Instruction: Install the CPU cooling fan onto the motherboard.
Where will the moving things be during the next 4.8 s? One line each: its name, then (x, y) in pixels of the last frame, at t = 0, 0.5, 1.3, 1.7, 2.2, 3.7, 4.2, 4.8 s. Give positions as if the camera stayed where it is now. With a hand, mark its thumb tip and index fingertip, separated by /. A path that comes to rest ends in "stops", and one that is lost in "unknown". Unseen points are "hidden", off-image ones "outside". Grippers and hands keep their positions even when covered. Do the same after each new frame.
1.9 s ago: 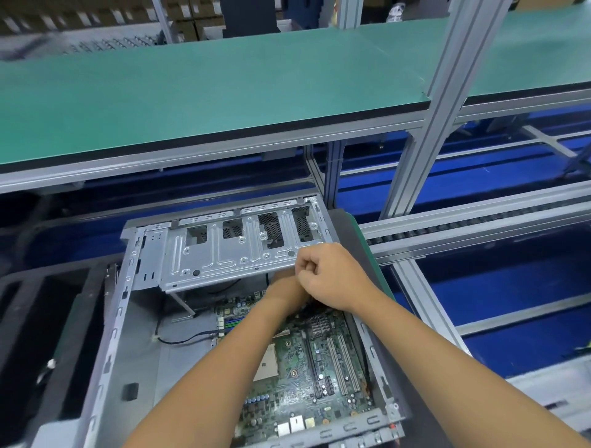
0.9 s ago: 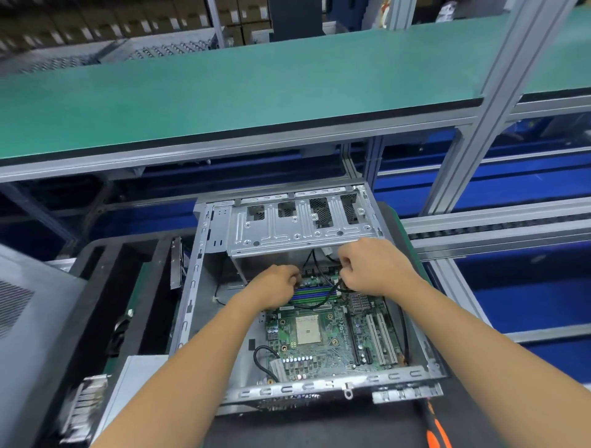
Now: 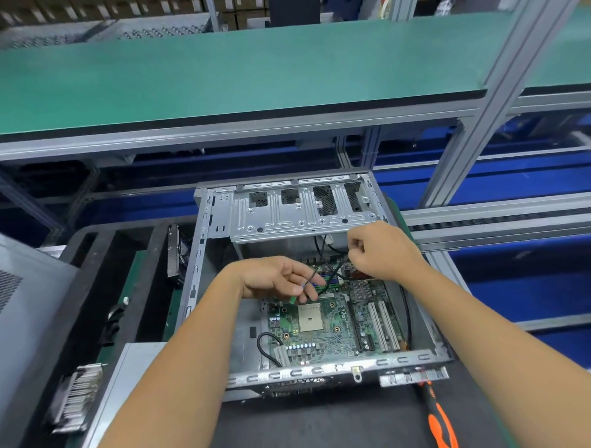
black internal cable: (316, 285) (308, 295) stops
left hand: (301, 293)/(320, 287) (271, 251)/(265, 248) (257, 265)/(251, 263) (262, 265)/(257, 250) (266, 268)/(261, 256) (261, 268)/(270, 265) (261, 267)/(265, 260) (264, 267)/(262, 265)
right hand: (358, 248)/(358, 257) (352, 249)/(348, 257) (307, 262)/(308, 270) stops

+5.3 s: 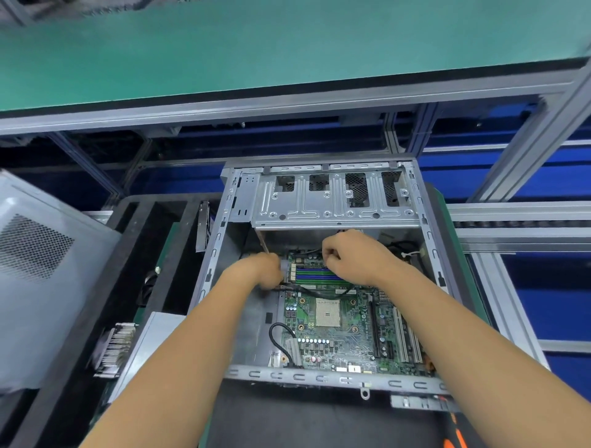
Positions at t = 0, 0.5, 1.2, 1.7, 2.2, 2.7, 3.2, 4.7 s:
black internal cable: (319, 295) (305, 261) (320, 270) (324, 295) (323, 295) (317, 293) (322, 294) (317, 316)
left hand: (279, 269)/(273, 275) (290, 226)/(269, 253) (297, 254)/(285, 268) (308, 326)/(305, 314) (298, 336)/(298, 333) (289, 275)/(284, 282) (294, 282)/(286, 288) (308, 294)/(294, 296)
right hand: (334, 254)/(331, 264) (321, 269)/(349, 282) (347, 265)/(353, 274) (350, 284)/(337, 293) (352, 291)/(350, 301) (359, 298)/(346, 309) (353, 305)/(344, 297) (338, 302)/(341, 308)

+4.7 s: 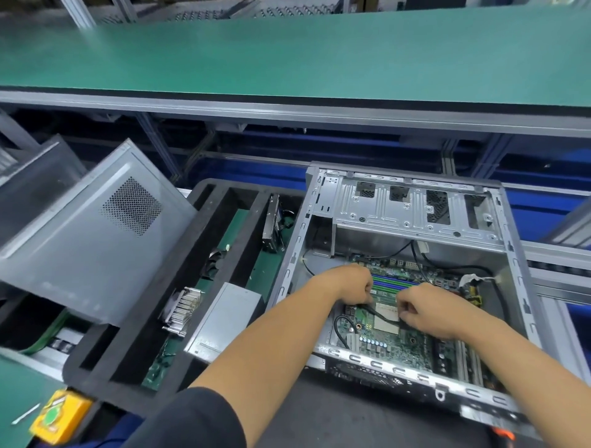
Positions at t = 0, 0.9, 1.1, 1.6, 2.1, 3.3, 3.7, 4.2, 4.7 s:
CPU cooling fan with finned heatsink: (182, 309) (182, 309) (182, 309) (182, 309) (182, 309) (165, 271) (195, 227) (291, 202) (410, 228)
black internal cable: (381, 317) (384, 306) (383, 292) hidden hidden (387, 308) stops
left hand: (372, 295)/(359, 294) (388, 278)/(373, 287) (366, 285)/(373, 286) (241, 242)/(249, 243) (159, 279)/(161, 279) (154, 244)/(165, 242) (178, 197)/(192, 194) (287, 155)/(291, 148) (439, 210)/(424, 176)
right hand: (402, 308)/(405, 315) (397, 286)/(398, 292) (381, 298)/(384, 303) (255, 254)/(246, 257) (167, 287)/(166, 288) (150, 294)/(169, 259) (174, 257)/(196, 222) (271, 230)/(292, 163) (404, 255)/(412, 184)

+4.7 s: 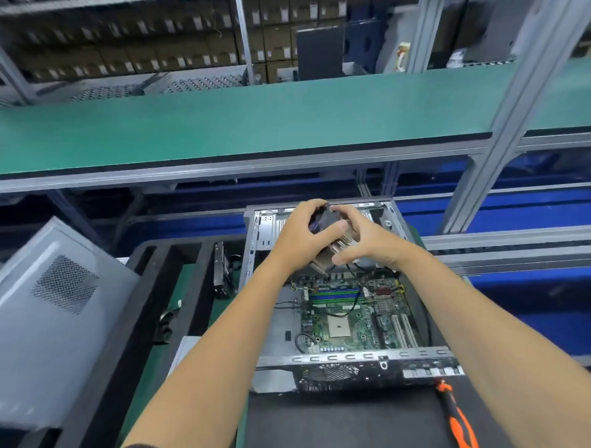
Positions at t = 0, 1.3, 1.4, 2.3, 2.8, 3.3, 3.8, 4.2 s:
CPU cooling fan with finned heatsink: (331, 240) (323, 217) stops
black internal cable: (338, 315) (338, 315) (338, 315) (339, 305) (338, 303) (337, 297) hidden hidden
left hand: (344, 222)/(331, 201) (337, 201)/(341, 207) (342, 225)/(340, 234) (334, 310)/(335, 309) (334, 315)/(334, 309) (339, 317)/(332, 309) (342, 318)/(338, 313) (339, 332)/(340, 320)
right hand: (330, 260)/(325, 208) (344, 204)/(341, 202) (346, 227)/(347, 234) (347, 325)/(350, 320) (346, 303)/(350, 306) (348, 300)/(348, 302) (352, 312)/(348, 308) (348, 328)/(343, 318)

